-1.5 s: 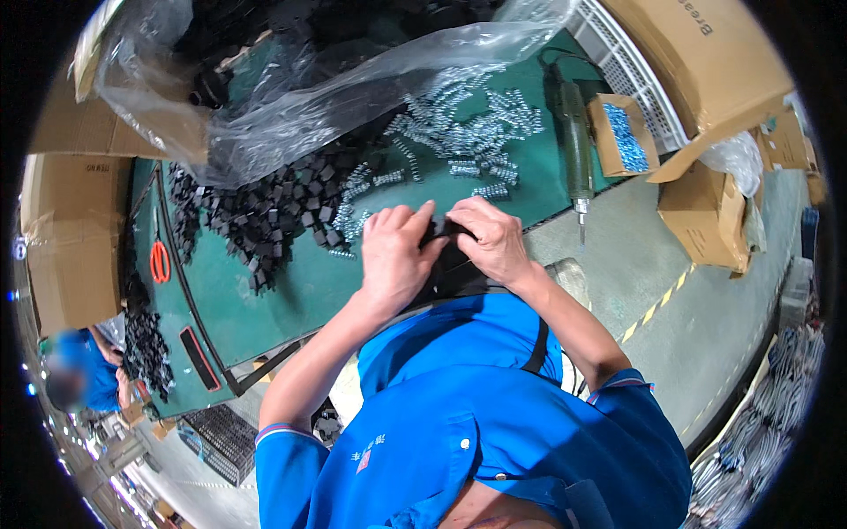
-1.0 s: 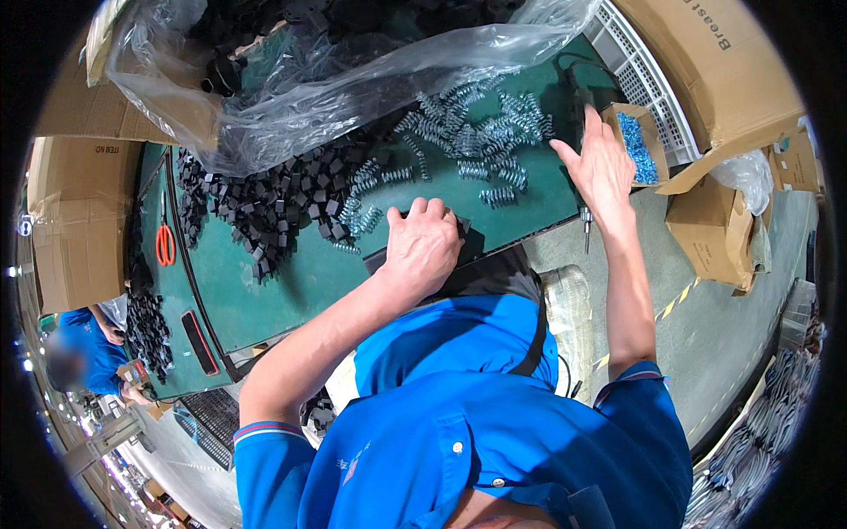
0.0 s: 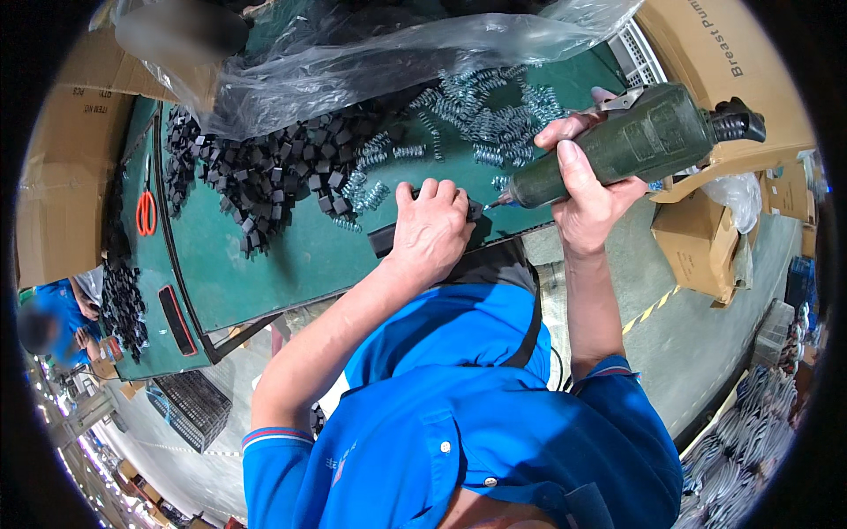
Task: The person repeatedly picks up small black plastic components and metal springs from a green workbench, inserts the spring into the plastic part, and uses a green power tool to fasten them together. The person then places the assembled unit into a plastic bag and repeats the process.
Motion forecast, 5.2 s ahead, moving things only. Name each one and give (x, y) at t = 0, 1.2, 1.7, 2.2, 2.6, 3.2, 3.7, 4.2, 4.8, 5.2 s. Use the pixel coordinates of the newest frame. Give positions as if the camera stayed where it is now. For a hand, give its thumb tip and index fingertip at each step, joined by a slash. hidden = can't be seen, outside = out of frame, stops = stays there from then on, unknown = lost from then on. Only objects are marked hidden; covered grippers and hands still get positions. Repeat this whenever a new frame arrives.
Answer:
green electric screwdriver: (613, 149) (558, 144) (589, 131) (593, 143) stops
black plastic joint housing: (413, 229) (416, 228) (355, 320) hidden hidden hidden hidden hidden hidden hidden
black plastic joint housing: hidden hidden hidden hidden outside (362, 15) (432, 226) stops
small blue screw: hidden hidden hidden hidden hidden (611, 252) (602, 253) (606, 253) (594, 246) (594, 246)
left hand: (466, 229)/(461, 200) (465, 230)/(458, 209) (367, 313)/(354, 299) (301, 351)/(292, 344) (355, 7)/(339, 3) (330, 64)/(330, 55) (405, 160)/(438, 153) (413, 140)/(417, 137) (435, 157)/(444, 153) (451, 177)/(453, 164)
right hand: (565, 143)/(596, 90) (492, 197)/(481, 128) (575, 150)/(600, 131) (640, 155)/(647, 149) (646, 152)/(646, 151) (612, 263)/(616, 260) (587, 260)/(589, 257) (588, 260)/(591, 257) (619, 241)/(630, 226) (448, 110)/(441, 98)

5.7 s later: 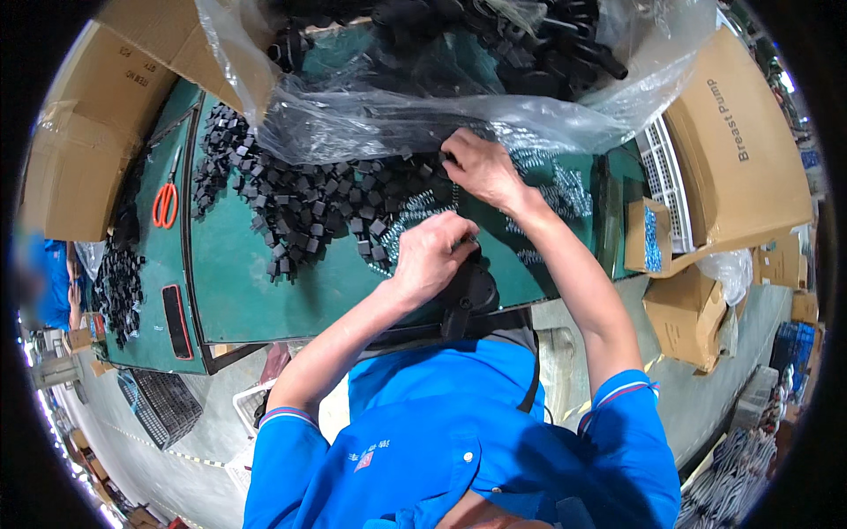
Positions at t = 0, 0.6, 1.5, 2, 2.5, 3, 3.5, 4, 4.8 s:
black plastic joint housing: (466, 288) (466, 288) (475, 297) (475, 299) (499, 324) (497, 343) (498, 346) (503, 342) (490, 315)
small black plastic cap: (446, 156) (495, 240) (486, 259) (490, 259) (516, 300) (531, 300) (537, 301) (516, 303) (507, 287)
metal coil spring: hidden (472, 251) hidden hidden (500, 295) (503, 299) (501, 303) hidden hidden
left hand: (469, 247)/(470, 233) (473, 259)/(468, 245) (464, 288)/(452, 256) (457, 280)/(462, 261) (484, 315)/(484, 283) (477, 306)/(492, 286) (477, 306)/(495, 288) (490, 318)/(498, 294) (487, 298)/(489, 262)
right hand: (450, 162)/(447, 146) (491, 249)/(492, 227) (479, 266)/(487, 248) (478, 264)/(489, 256) (504, 315)/(505, 291) (523, 308)/(514, 294) (522, 312)/(522, 296) (507, 317)/(513, 292) (498, 306)/(502, 278)

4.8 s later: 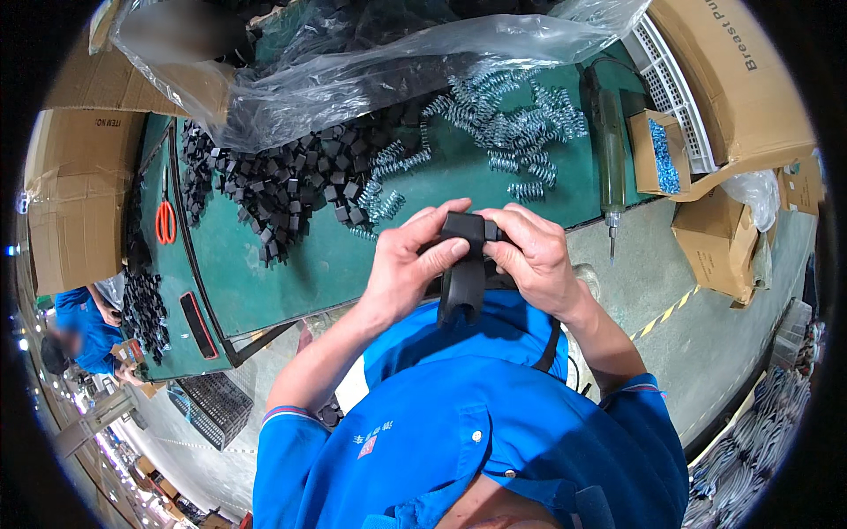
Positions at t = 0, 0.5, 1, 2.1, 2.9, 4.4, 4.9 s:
green electric screwdriver: (610, 148) (610, 148) (610, 148) (600, 141) (601, 154) (611, 170) (607, 189)
black plastic joint housing: (463, 267) (463, 241) (429, 239) stops
small black plastic cap: (491, 230) (474, 220) (479, 220) (490, 222) hidden hidden hidden
small blue screw: (611, 254) (611, 254) (611, 254) (485, 220) hidden hidden hidden
left hand: (466, 247)/(467, 206) (474, 239)/(463, 202) (473, 246)/(468, 219) (486, 241)/(482, 208) stops
right hand: (485, 254)/(483, 221) (493, 222)/(480, 203) (601, 161)/(632, 139) (546, 158)/(563, 97) (533, 171)/(560, 104) (533, 196)/(558, 115) (484, 225)/(500, 156)

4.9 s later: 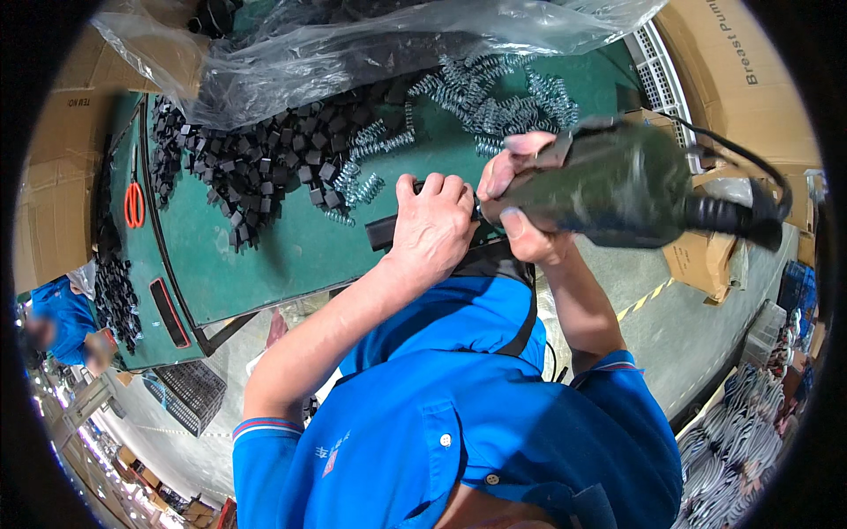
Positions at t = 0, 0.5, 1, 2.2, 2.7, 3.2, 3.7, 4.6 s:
green electric screwdriver: (602, 188) (639, 145) (610, 134) stops
black plastic joint housing: (413, 222) (413, 221) (315, 334) hidden hidden hidden hidden hidden
black plastic joint housing: hidden hidden hidden outside (441, 215) (429, 212) (443, 237) (118, 293)
small blue screw: hidden hidden hidden (673, 172) (586, 235) (587, 228) hidden hidden
left hand: (470, 223)/(465, 197) (466, 229)/(464, 196) (304, 318)/(293, 292) outside (415, 218)/(408, 200) (410, 114)/(396, 110) (460, 221)/(426, 191) (113, 289)/(113, 288)
right hand: (470, 215)/(493, 143) (577, 168)/(568, 104) (658, 139)/(662, 134) (669, 178)/(669, 178) (586, 239)/(588, 242) (583, 232)/(585, 236) stops

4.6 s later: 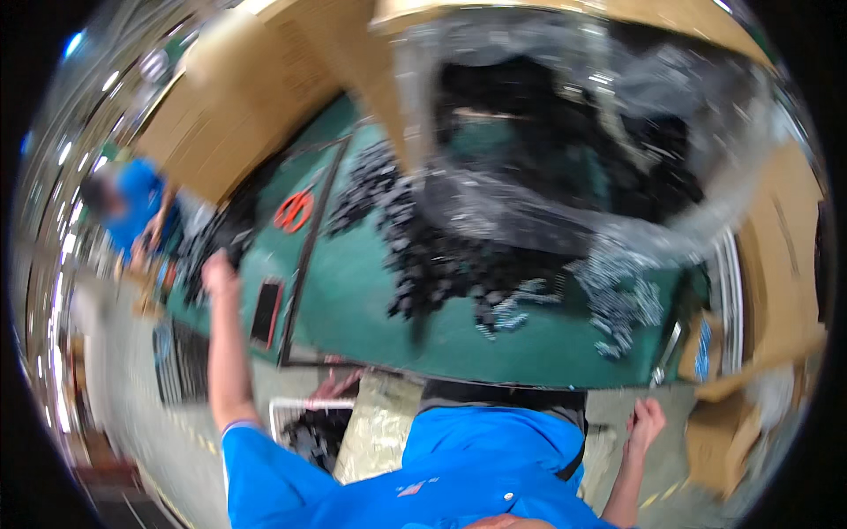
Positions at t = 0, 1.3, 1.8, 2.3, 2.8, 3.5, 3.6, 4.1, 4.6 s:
black plastic joint housing: hidden hidden hidden hidden (605, 170) (559, 366) stops
small blue screw: hidden (635, 417) (638, 415) (628, 424) (633, 418) (641, 409) (640, 410) (647, 400) (647, 400)
left hand: (228, 242)/(228, 241) (503, 110)/(503, 93) (581, 137)/(579, 130) (642, 150)/(627, 136) (618, 162)/(599, 138) (560, 338)/(555, 310) (556, 345)/(553, 318) (542, 293)/(540, 281) (547, 290)/(542, 276)
right hand: (639, 406)/(641, 414) (623, 427)/(625, 427) (627, 424)/(628, 426) (619, 433)/(617, 431) (625, 424)/(624, 421) (633, 414)/(631, 413) (633, 413)/(631, 413) (660, 395)/(677, 384) (565, 282)/(567, 278)

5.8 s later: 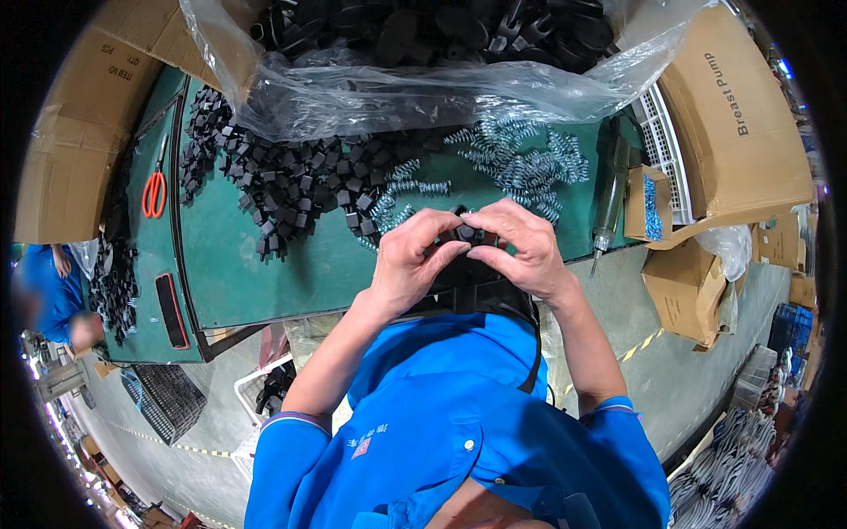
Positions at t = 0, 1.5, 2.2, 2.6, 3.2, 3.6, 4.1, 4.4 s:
green electric screwdriver: (611, 185) (611, 185) (611, 185) (611, 185) (611, 185) (611, 185) (612, 182) (659, 204)
black plastic joint housing: (463, 267) (473, 287) (468, 298) (457, 270) (450, 270) (423, 267) (418, 276) (435, 263)
small black plastic cap: (471, 234) (486, 236) (481, 252) (469, 250) (469, 250) hidden hidden hidden
left hand: (463, 247)/(460, 224) (459, 257)/(472, 247) (461, 272)/(464, 255) (460, 263)/(460, 235) (465, 269)/(457, 243) (464, 272)/(465, 246) (458, 289)/(465, 260) (474, 279)/(484, 251)
right hand: (478, 254)/(471, 220) (487, 246)/(494, 234) (479, 268)/(486, 251) (483, 257)/(478, 240) (489, 264)/(481, 247) (563, 242)/(588, 212) (601, 199)/(620, 185) (637, 231)/(634, 199)

